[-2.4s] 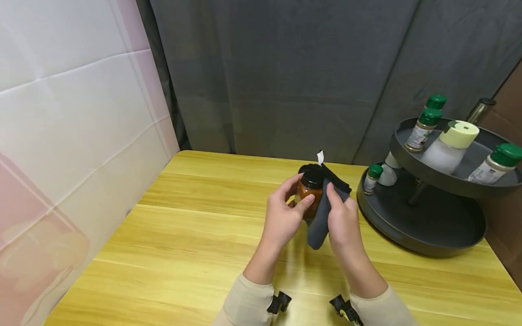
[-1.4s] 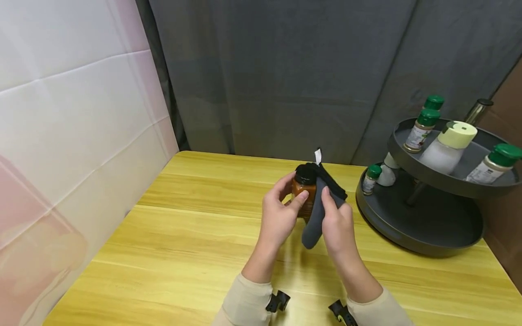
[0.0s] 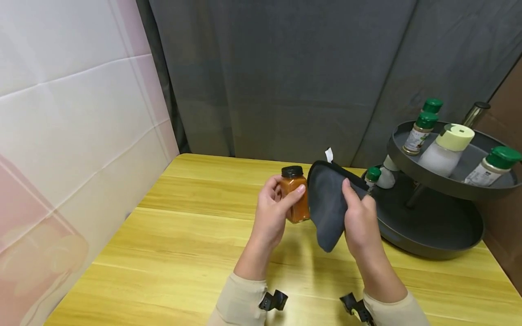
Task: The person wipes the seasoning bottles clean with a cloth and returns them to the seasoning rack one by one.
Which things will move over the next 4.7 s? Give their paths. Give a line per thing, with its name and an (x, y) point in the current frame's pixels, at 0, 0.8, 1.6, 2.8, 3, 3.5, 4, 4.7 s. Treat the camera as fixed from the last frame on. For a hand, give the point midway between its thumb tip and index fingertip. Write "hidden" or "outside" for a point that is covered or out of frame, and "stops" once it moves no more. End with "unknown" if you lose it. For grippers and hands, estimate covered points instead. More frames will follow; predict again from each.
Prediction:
orange spice jar with black lid: (295, 195) (300, 194) (300, 197) (302, 192) (305, 193) (299, 191) (304, 194) (306, 196)
dark gray cloth: (329, 202) (312, 217) (311, 228) (310, 227) (321, 210) (308, 225) (320, 198) (324, 201)
right hand: (331, 179) (299, 200) (300, 194) (301, 192) (310, 186) (298, 197) (308, 188) (311, 184)

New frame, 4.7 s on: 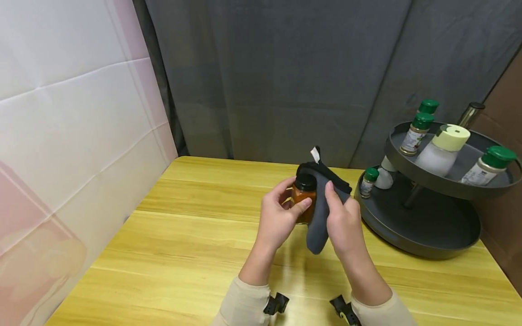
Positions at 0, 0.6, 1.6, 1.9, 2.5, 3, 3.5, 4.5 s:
dark gray cloth: (322, 202) (312, 229) (325, 206) (316, 226) (314, 230) (315, 220) (320, 200) (312, 220)
right hand: (309, 185) (301, 198) (314, 189) (306, 196) (304, 200) (303, 199) (305, 188) (299, 192)

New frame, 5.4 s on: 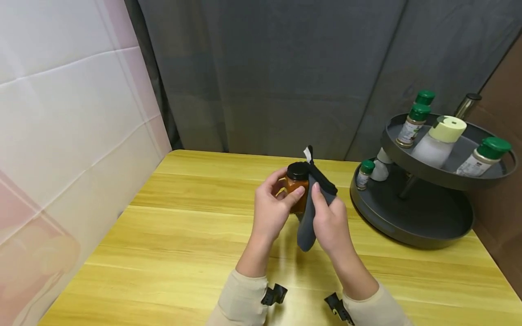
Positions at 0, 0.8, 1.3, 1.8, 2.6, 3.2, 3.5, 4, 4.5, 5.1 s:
orange spice jar with black lid: (297, 187) (298, 188) (298, 186) (307, 189) (297, 185) (292, 182) (300, 185) (296, 182) (289, 181) (291, 181)
dark gray cloth: (312, 205) (305, 222) (309, 219) (304, 228) (308, 233) (308, 228) (319, 212) (317, 214) (311, 223) (311, 223)
right hand: (297, 186) (295, 191) (300, 192) (309, 194) (315, 199) (316, 194) (322, 185) (323, 189) (316, 193) (314, 191)

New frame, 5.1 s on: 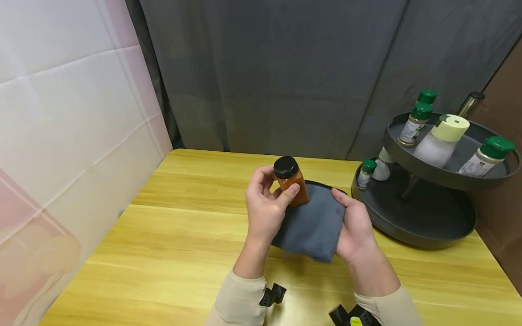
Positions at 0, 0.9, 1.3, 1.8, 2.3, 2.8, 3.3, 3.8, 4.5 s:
orange spice jar with black lid: (291, 181) (294, 181) (292, 179) (292, 181) (289, 181) (287, 182) (278, 179) (276, 181) (307, 169)
dark gray cloth: (312, 223) (304, 230) (307, 224) (308, 225) (306, 227) (301, 235) (301, 235) (308, 237) (331, 244)
left hand: (280, 177) (282, 175) (280, 174) (280, 176) (278, 176) (275, 176) (265, 173) (263, 175) (298, 160)
right hand: (315, 191) (301, 193) (306, 189) (309, 190) (307, 192) (297, 198) (307, 200) (313, 202) (337, 207)

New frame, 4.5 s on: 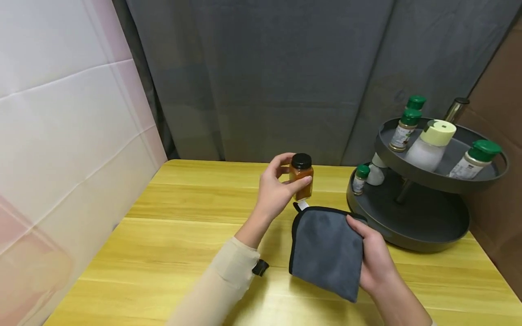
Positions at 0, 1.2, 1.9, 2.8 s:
orange spice jar with black lid: (301, 177) (371, 187) (370, 193) (370, 193)
dark gray cloth: (327, 250) (363, 273) (357, 270) (316, 257)
left hand: (292, 167) (362, 186) (347, 176) (259, 194)
right hand: (332, 213) (369, 234) (362, 231) (312, 221)

